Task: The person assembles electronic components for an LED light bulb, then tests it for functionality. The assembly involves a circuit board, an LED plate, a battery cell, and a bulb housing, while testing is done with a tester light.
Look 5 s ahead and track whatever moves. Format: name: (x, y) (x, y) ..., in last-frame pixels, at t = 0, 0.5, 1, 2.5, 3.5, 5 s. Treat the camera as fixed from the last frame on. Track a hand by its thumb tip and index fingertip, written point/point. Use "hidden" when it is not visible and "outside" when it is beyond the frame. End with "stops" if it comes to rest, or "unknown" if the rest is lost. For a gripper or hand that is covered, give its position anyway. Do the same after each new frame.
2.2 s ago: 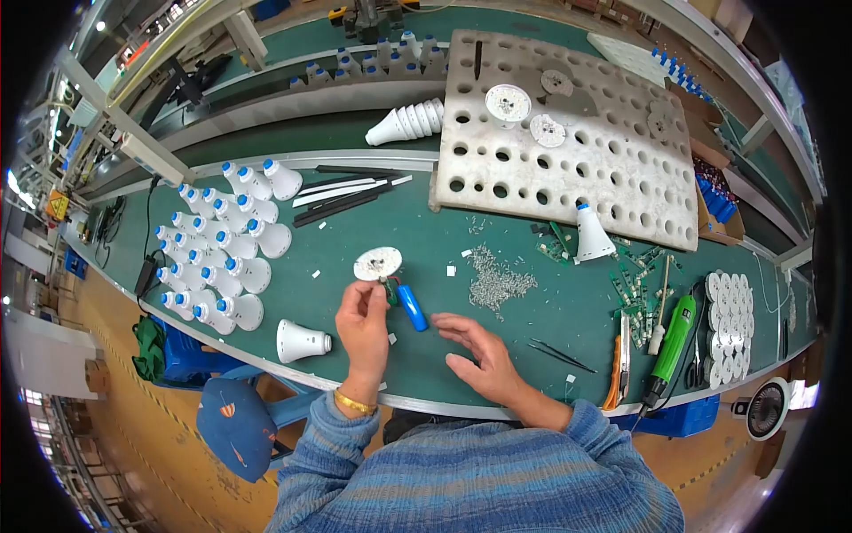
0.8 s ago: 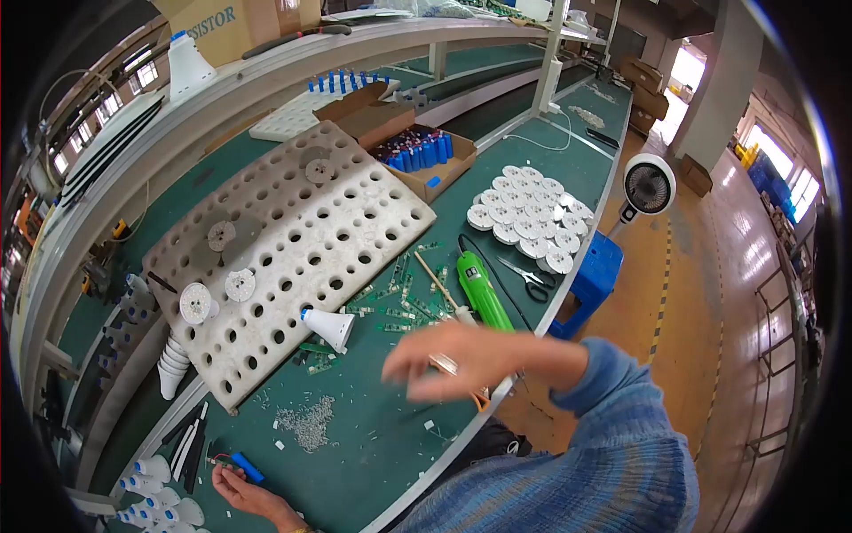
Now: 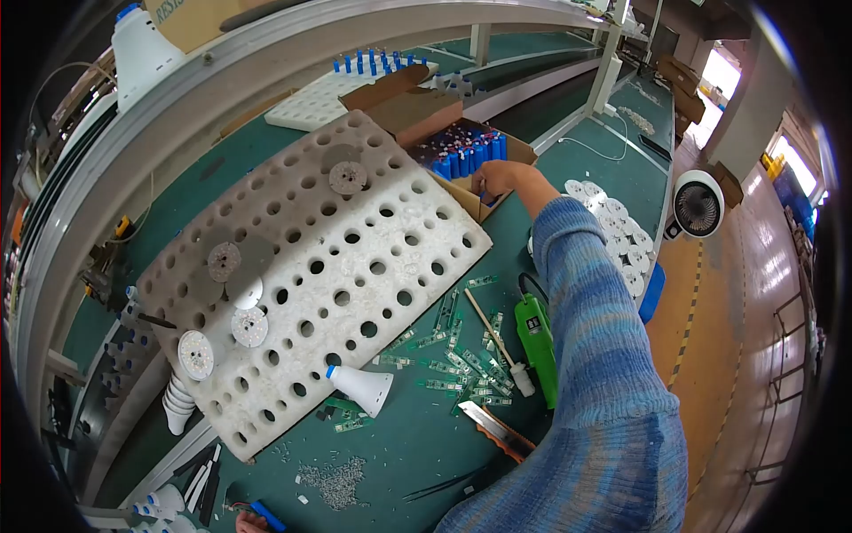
blue battery cell with red lead: (485, 195) (482, 178) (443, 414) outside outside (475, 514)
left hand: (245, 525)/(250, 512) (246, 526)/(249, 514) outside/(253, 521) outside outside (462, 411)/(452, 398)
right hand: (489, 203)/(475, 193) (490, 187)/(480, 174) (453, 425)/(428, 415) outside outside (456, 521)/(453, 518)

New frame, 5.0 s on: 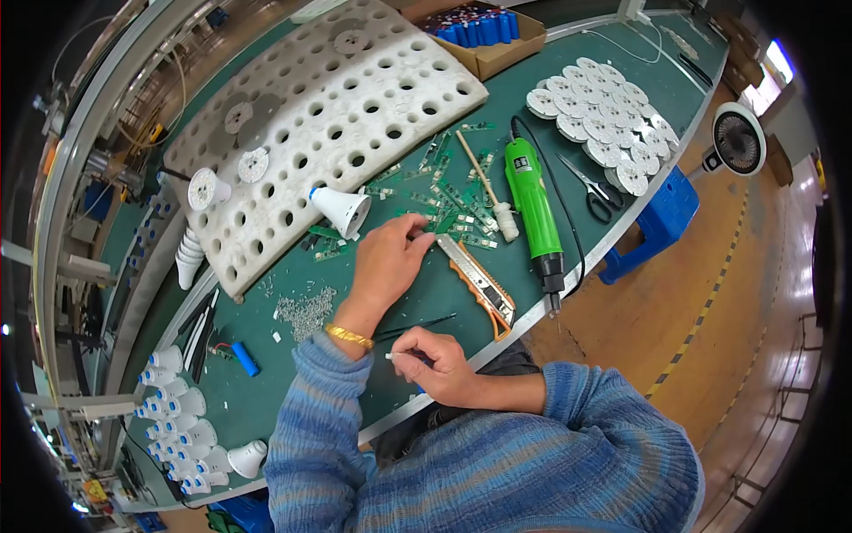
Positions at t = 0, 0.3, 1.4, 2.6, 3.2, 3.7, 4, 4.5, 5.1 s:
blue battery cell with red lead: (421, 360) (421, 355) hidden (320, 329) (325, 329) (327, 329) (326, 333) (336, 359) (329, 346)
narrow green circuit board: (437, 225) (424, 225) (294, 333) (297, 349) (300, 351) (300, 350) (298, 354) (301, 358) (305, 358)
left hand: (430, 239)/(423, 226) (412, 238)/(409, 228) (296, 343)/(295, 320) (287, 343)/(309, 346) (292, 344)/(312, 350) (294, 342)/(311, 345) (287, 344)/(310, 353) (290, 345)/(313, 354) (295, 347)/(316, 353)
right hand: (396, 361)/(397, 359) (394, 356)/(397, 355) (289, 335)/(292, 335) (296, 338)/(301, 339) (301, 338)/(307, 341) (302, 338)/(307, 339) stops

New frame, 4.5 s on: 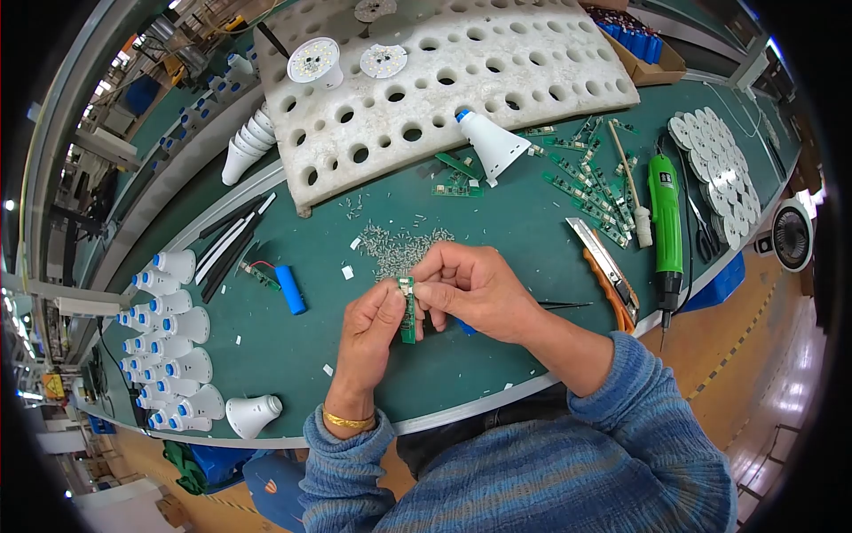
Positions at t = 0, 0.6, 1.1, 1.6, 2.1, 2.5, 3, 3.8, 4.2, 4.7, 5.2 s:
blue battery cell with red lead: (465, 322) (461, 303) (458, 286) (457, 298) (446, 305) (440, 308) (445, 310) (448, 318) (444, 323) (442, 328) (439, 318)
round white LED plate: (383, 61) (383, 61) (383, 61) (383, 61) (383, 61) (383, 61) (383, 61) (381, 61) (384, 68) (387, 153) (412, 260)
left hand: (397, 288)/(418, 308) (404, 293)/(425, 308) (399, 290)/(407, 293) (402, 299)/(405, 310) (392, 289)/(401, 292) (396, 295)/(397, 291) (401, 300)/(401, 295) (412, 297)/(416, 287) (414, 296)/(418, 289) (413, 302)/(422, 292) (403, 296)/(411, 280)
right hand: (418, 289)/(417, 288) (421, 293)/(422, 293) (416, 289)/(425, 289) (416, 309)/(429, 304) (411, 315)/(408, 280) (406, 331)/(411, 297) (410, 326)/(420, 309) (386, 88)/(376, 57) (394, 87)/(387, 67) (400, 168)/(407, 151) (420, 269)/(434, 266)

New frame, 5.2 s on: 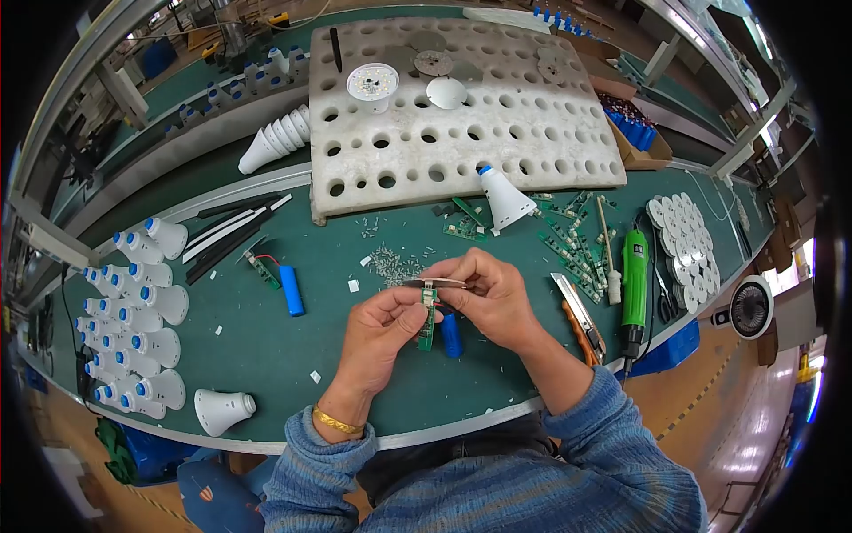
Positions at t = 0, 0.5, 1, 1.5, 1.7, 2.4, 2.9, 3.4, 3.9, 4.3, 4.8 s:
blue battery cell with red lead: (451, 334) (452, 334) (456, 333) (447, 332) (448, 327) hidden hidden (452, 332) (455, 335) (459, 346) (458, 369)
narrow green circuit board: (427, 318) (428, 320) (431, 333) (422, 321) (426, 318) (436, 319) (433, 320) (433, 328) (437, 336) (439, 340) (443, 357)
round white LED plate: (434, 281) (435, 283) (437, 296) (421, 283) (421, 282) (424, 286) (425, 287) (428, 292) (441, 299) (451, 292) (504, 265)
left hand: (423, 310)/(430, 298) (425, 309)/(430, 299) (430, 316)/(434, 314) (415, 302)/(420, 298) (417, 303)/(422, 298) (424, 308)/(427, 309) (429, 306)/(430, 290) (429, 306)/(437, 303) (441, 316)/(442, 322) (455, 337)/(459, 336) (452, 348)/(456, 341)
right hand: (441, 290)/(453, 289) (441, 290)/(452, 289) (457, 299)/(455, 296) (469, 285)/(480, 280) (434, 337)/(450, 326) (432, 326)/(462, 330) (434, 332)/(448, 324) (459, 293)/(462, 283) (458, 300)/(469, 297) (471, 282)/(481, 283) (525, 283)/(528, 279)

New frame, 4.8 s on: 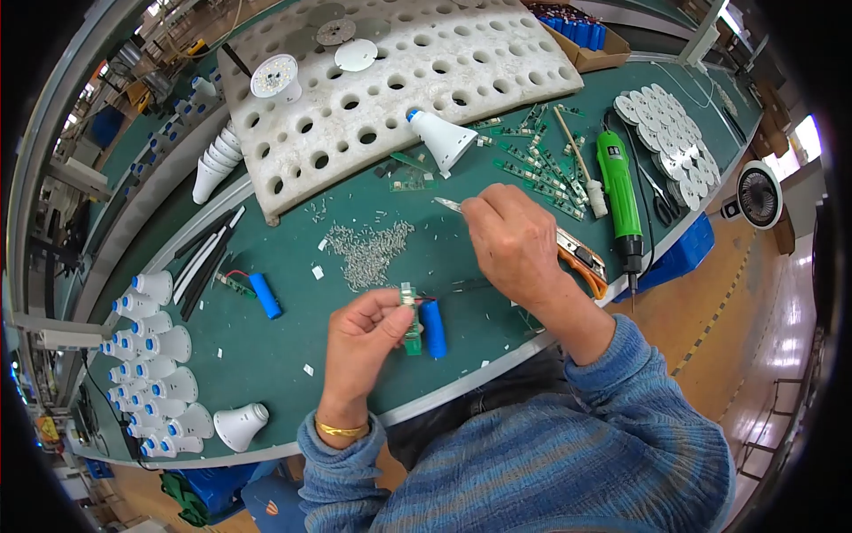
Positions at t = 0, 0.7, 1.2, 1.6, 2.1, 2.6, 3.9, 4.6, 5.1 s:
blue battery cell with red lead: (433, 329) (417, 347) stops
narrow green circuit board: (410, 321) (373, 364) stops
round white LED plate: (455, 207) (468, 226) stops
white bulb housing without cap: (240, 425) (240, 425) (240, 425) (236, 439) (298, 391) (334, 376) (342, 387) stops
orange utility knife: (576, 260) (576, 260) (576, 260) (576, 260) (576, 260) (587, 266) (465, 405) stops
left hand: (411, 311)/(417, 302) (354, 355)/(333, 340) (238, 448)/(217, 447) (233, 459)/(204, 425) (290, 420)/(282, 339) (281, 420)/(320, 324) (397, 395)/(300, 339) (401, 395)/(308, 337) (392, 401)/(309, 337)
right hand: (477, 221)/(478, 216) (492, 294)/(483, 275) (532, 268)/(528, 253) (504, 300)/(504, 285) (601, 237)/(609, 220) (571, 269)/(568, 250) (427, 400)/(432, 383) (427, 399)/(425, 386) (418, 401)/(424, 394)

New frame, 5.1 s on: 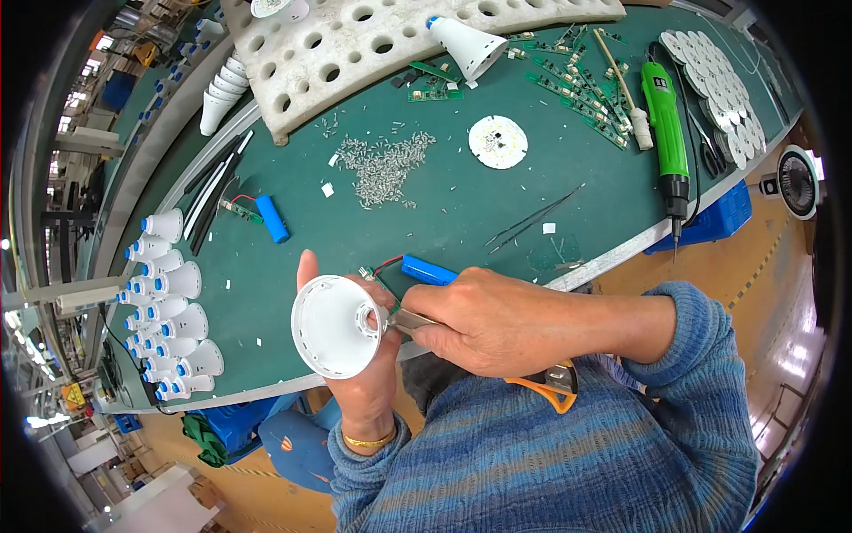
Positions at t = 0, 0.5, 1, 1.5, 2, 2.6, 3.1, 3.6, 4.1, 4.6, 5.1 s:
white bulb housing without cap: (339, 325) (338, 330) (332, 330) (336, 329) (336, 333) (336, 334) (334, 333) (338, 335) (328, 326) (340, 303) (343, 301)
orange utility knife: (485, 353) (484, 358) (482, 358) (481, 356) (478, 363) (477, 366) (476, 363) (477, 368) (490, 364) (500, 348) (510, 331)
left hand: (399, 336)/(307, 260) (395, 335)/(307, 258) (393, 336)/(304, 256) (396, 328)/(306, 260) (394, 332)/(306, 262) (396, 333)/(309, 261) (398, 337)/(307, 260) (397, 334)/(309, 261) (389, 331)/(308, 261) (339, 345)/(345, 269) (344, 344)/(343, 265)
right hand: (426, 337)/(434, 329) (419, 341)/(431, 334) (421, 343)/(429, 330) (421, 342)/(430, 328) (428, 344)/(430, 331) (430, 349)/(435, 342) (417, 345)/(430, 334) (419, 351)/(435, 344) (421, 339)/(429, 348) (480, 332)/(462, 309) (475, 329)/(479, 305)

